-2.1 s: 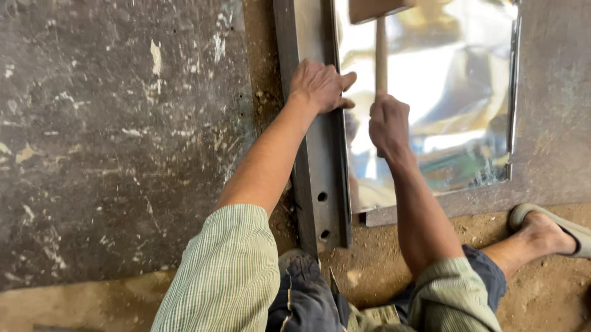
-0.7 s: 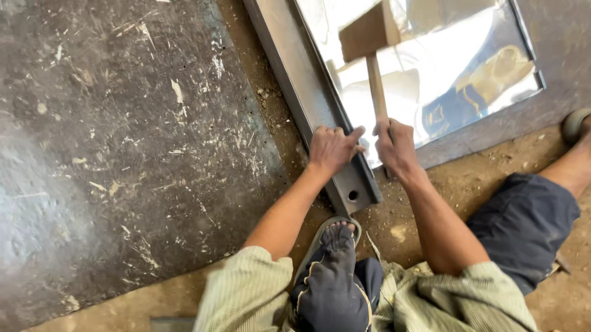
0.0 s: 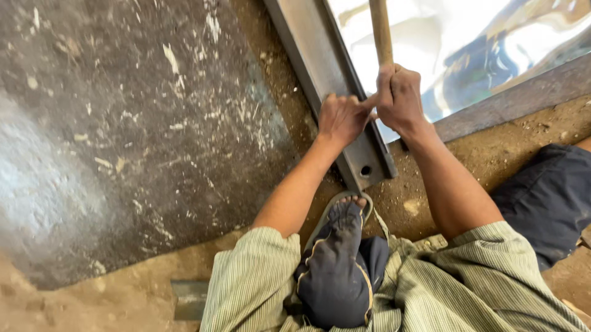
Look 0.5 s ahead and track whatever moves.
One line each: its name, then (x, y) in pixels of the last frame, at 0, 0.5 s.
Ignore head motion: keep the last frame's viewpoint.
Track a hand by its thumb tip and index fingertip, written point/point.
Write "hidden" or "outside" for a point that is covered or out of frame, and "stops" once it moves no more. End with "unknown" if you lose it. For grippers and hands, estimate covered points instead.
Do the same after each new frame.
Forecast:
wooden mallet: (380, 26) (385, 42)
shiny metal sheet: (452, 46) (454, 59)
left hand: (376, 117)/(385, 84) (372, 110)/(373, 100)
right hand: (384, 58)/(385, 86) (395, 94)/(399, 114)

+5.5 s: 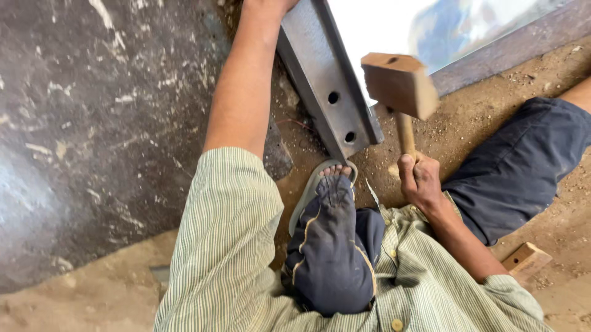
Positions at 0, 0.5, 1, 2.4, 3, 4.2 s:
wooden mallet: (402, 101) (393, 26) (373, 5) outside outside outside
right hand: (403, 153)/(402, 167) (397, 102)/(395, 124) (389, 84)/(395, 111) (390, 56)/(392, 86) outside/(384, 36) outside

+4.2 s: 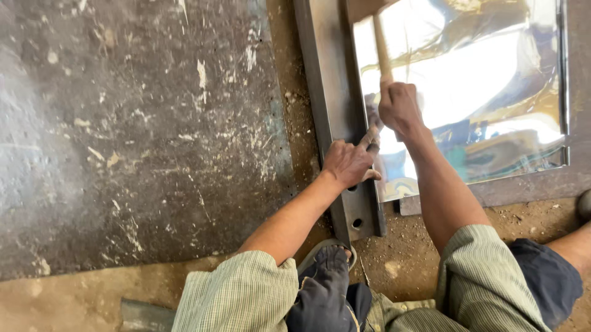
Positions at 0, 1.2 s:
wooden mallet: (378, 20) (419, 238)
shiny metal sheet: (462, 88) (408, 188)
left hand: (379, 182)/(374, 136) (370, 185)/(362, 170)
right hand: (386, 80)/(386, 103) (389, 292)/(389, 311)

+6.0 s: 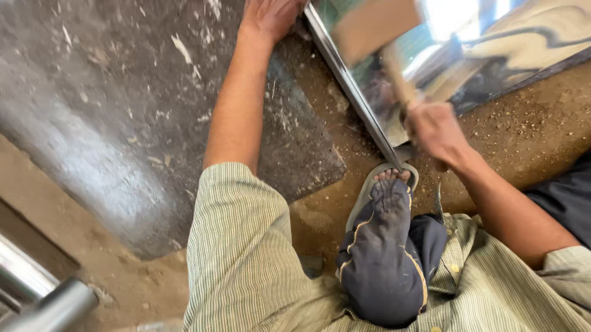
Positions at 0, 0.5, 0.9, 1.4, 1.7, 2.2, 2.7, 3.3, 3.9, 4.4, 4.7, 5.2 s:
wooden mallet: (386, 44) (443, 30) (385, 18) outside outside outside outside outside outside outside outside outside
shiny metal sheet: hidden hidden (477, 18) (483, 10) (476, 12) outside outside outside outside outside outside outside
right hand: (421, 108)/(415, 129) (438, 68)/(425, 100) (412, 82)/(403, 108) (428, 69)/(417, 102) (418, 74)/(410, 99) (437, 25)/(417, 65) outside/(408, 45) outside/(412, 12) outside/(381, 6) outside/(367, 16) outside outside

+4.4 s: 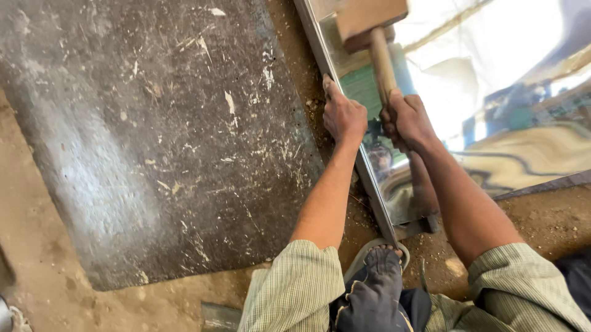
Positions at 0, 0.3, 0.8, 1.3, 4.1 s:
wooden mallet: (376, 30) (398, 18) (366, 22) (360, 25) (455, 218)
shiny metal sheet: (466, 97) (465, 96) (465, 93) (463, 96) (481, 152)
left hand: (347, 99)/(323, 73) (346, 100)/(322, 74) (347, 102)/(323, 77) (345, 100)/(323, 74) (394, 140)/(400, 109)
right hand: (389, 91)/(385, 123) (398, 77)/(390, 109) (384, 80)/(386, 110) (383, 84)/(386, 112) (461, 274)/(461, 281)

